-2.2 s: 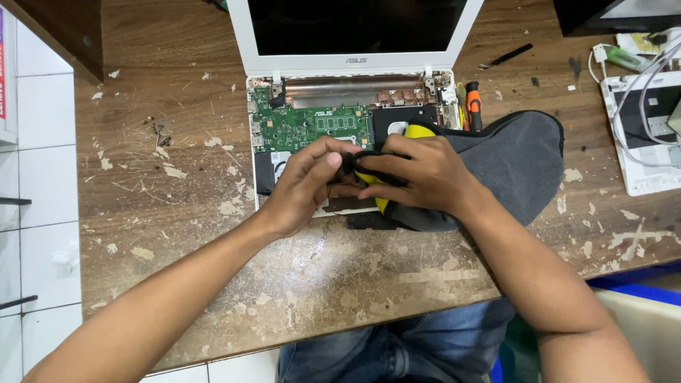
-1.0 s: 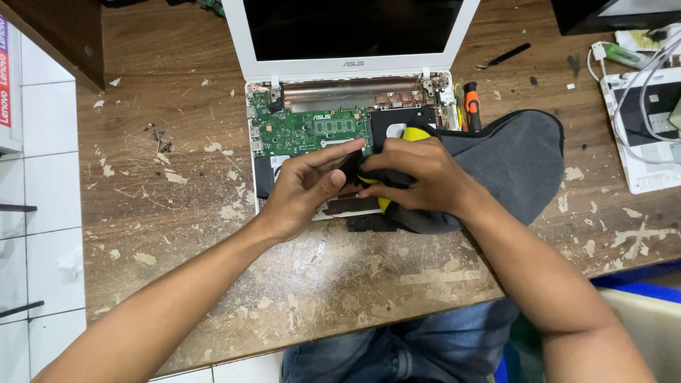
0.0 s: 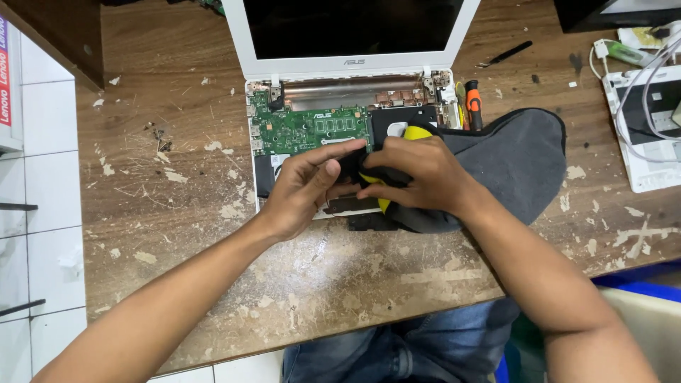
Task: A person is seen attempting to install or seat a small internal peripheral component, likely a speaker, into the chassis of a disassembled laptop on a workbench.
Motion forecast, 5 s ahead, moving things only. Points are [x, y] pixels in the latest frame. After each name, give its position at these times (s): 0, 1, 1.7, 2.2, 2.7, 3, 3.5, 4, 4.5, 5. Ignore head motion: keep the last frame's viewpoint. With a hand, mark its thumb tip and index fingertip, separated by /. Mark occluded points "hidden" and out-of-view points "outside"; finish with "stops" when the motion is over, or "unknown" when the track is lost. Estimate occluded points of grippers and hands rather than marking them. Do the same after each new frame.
black L-shaped laptop speaker: [349, 167] [344, 159] [342, 157] [351, 170] [348, 159] [358, 171] [357, 165] [354, 163] [350, 178] [344, 187]
left hand: [339, 159]/[365, 140] [342, 161]/[354, 145] [340, 160]/[348, 156] [355, 174]/[362, 173] [351, 167]/[355, 169] [357, 182]/[361, 185] [355, 178]/[356, 170] [356, 170]/[357, 166] [358, 186]/[361, 181] [353, 199]/[360, 195]
right hand: [359, 189]/[361, 165] [381, 151]/[374, 149] [372, 176]/[370, 181] [380, 146]/[373, 147] [365, 172]/[362, 175] [371, 160]/[369, 161] [367, 180]/[365, 178] [364, 182]/[361, 184] [391, 138]/[385, 133] [375, 169]/[371, 168]

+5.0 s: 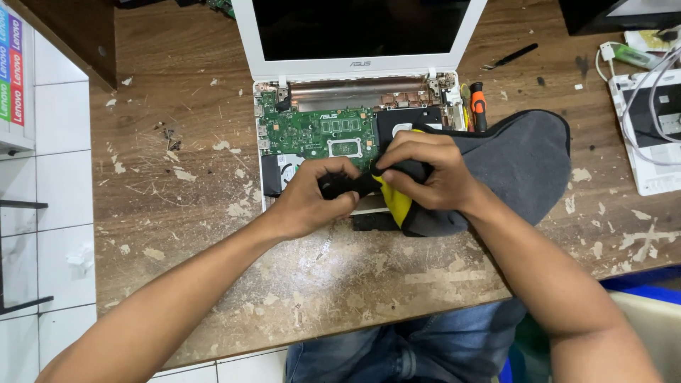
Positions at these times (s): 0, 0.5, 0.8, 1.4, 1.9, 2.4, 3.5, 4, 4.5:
black L-shaped laptop speaker: [349, 186] [355, 193] [361, 192] [362, 182] [360, 184] [359, 184] [354, 171] [356, 178] [355, 181]
left hand: [358, 199]/[365, 195] [358, 209]/[367, 202] [365, 209]/[374, 186] [363, 192]/[363, 176] [361, 195]/[369, 182] [360, 192]/[371, 184] [360, 170]/[370, 173] [366, 175]/[378, 181] [365, 181]/[380, 189]
right hand: [380, 169]/[376, 168] [377, 166]/[376, 169] [383, 170]/[377, 175] [374, 200]/[396, 180] [372, 202]/[390, 178] [368, 204]/[383, 181] [368, 197]/[393, 178] [375, 165]/[369, 164] [382, 163]/[377, 165]

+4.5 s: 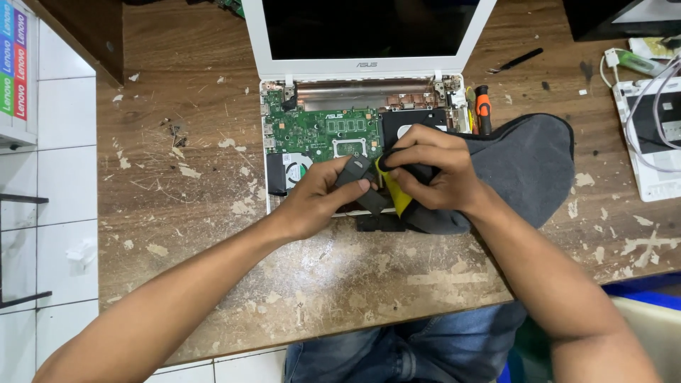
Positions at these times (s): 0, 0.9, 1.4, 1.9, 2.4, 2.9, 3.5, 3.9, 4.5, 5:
grey and yellow cloth: [497, 171] [496, 171] [495, 174] [536, 172] [575, 170] stops
black L-shaped laptop speaker: [361, 181] [364, 193] [355, 176] [349, 176] [348, 172] [363, 177] [363, 151] [351, 130] [357, 103] [357, 103]
black rectangular laptop speaker: [380, 223] [380, 223] [380, 223] [380, 223] [380, 223] [392, 224] [393, 224] [406, 185] [405, 174] [376, 177]
left hand: [371, 181]/[385, 190] [374, 195]/[382, 201] [364, 175]/[375, 181] [355, 175]/[358, 179] [341, 179]/[353, 173] [361, 175]/[375, 174] [346, 162]/[366, 152] [353, 165]/[361, 135] [367, 187]/[370, 147] [376, 188]/[378, 180]
right hand: [388, 164]/[382, 165] [380, 158]/[370, 160] [405, 168]/[397, 182] [524, 145]/[531, 148] [412, 181]/[440, 181] [388, 243]/[383, 225] [382, 237]/[369, 219] [393, 193]/[387, 177] [389, 182]/[385, 165] [386, 194]/[376, 153]

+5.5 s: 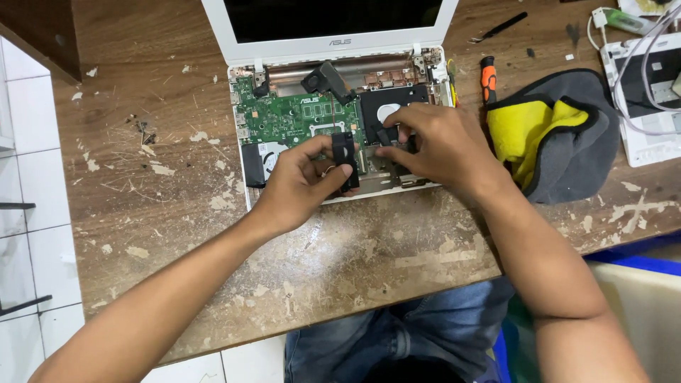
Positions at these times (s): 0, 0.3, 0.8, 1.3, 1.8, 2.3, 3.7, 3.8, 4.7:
black rectangular laptop speaker: [345, 161] [346, 161] [346, 164] [349, 167] [350, 170] [349, 171] stops
small black brush: [383, 137] [385, 137] [403, 151] [394, 175] [388, 145] [377, 152] [369, 153] [369, 159] [368, 164]
left hand: [349, 168]/[354, 156] [354, 175]/[356, 143] [353, 172]/[358, 146] [353, 172]/[359, 148] [356, 177]/[361, 151] [356, 179]/[363, 151] [357, 187]/[363, 156] stops
right hand: [386, 152]/[386, 129] [390, 149]/[380, 126] [404, 153]/[376, 125] [388, 181]/[378, 174] [382, 148]/[396, 141] [376, 154]/[388, 153] [375, 154]/[381, 156] [378, 155]/[387, 151] [368, 160]/[378, 158]

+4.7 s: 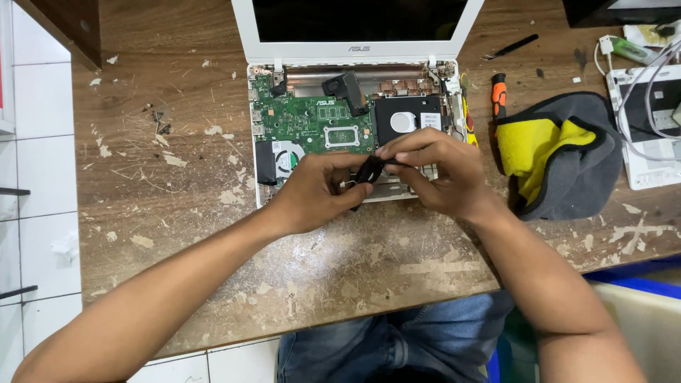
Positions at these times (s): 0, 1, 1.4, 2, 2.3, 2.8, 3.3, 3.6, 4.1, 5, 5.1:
left hand: [369, 190]/[378, 162] [367, 188]/[376, 161] [370, 190]/[380, 164] [371, 185]/[379, 160] [369, 187]/[378, 161] [370, 189]/[378, 164] [368, 189]/[377, 163] [369, 190]/[376, 161] [361, 186]/[372, 158] [373, 205]/[373, 152] [375, 205]/[374, 150]
right hand: [384, 163]/[395, 161] [380, 169]/[390, 165] [383, 165]/[396, 165] [390, 161]/[394, 163] [391, 151]/[393, 151] [385, 157]/[389, 155] [378, 159]/[382, 155] [386, 153]/[390, 145] [384, 149]/[388, 145] [390, 152]/[399, 146] [393, 152]/[401, 147]

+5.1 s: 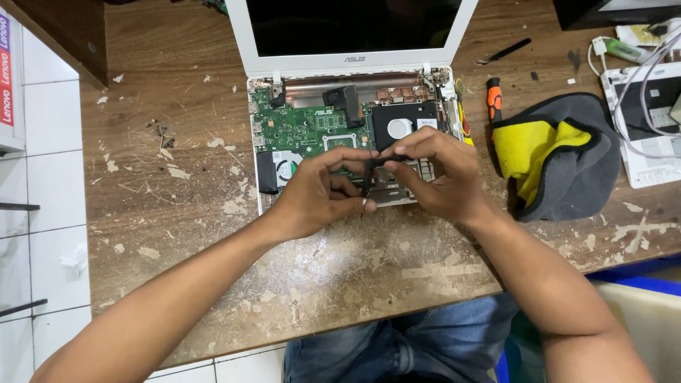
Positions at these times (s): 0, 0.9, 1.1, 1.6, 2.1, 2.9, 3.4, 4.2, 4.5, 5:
right hand: [390, 159]/[398, 154] [388, 167]/[391, 165] [386, 162]/[388, 163] [383, 167]/[385, 167] [398, 163]/[409, 159] [384, 165]/[391, 163] [393, 161]/[404, 156] stops

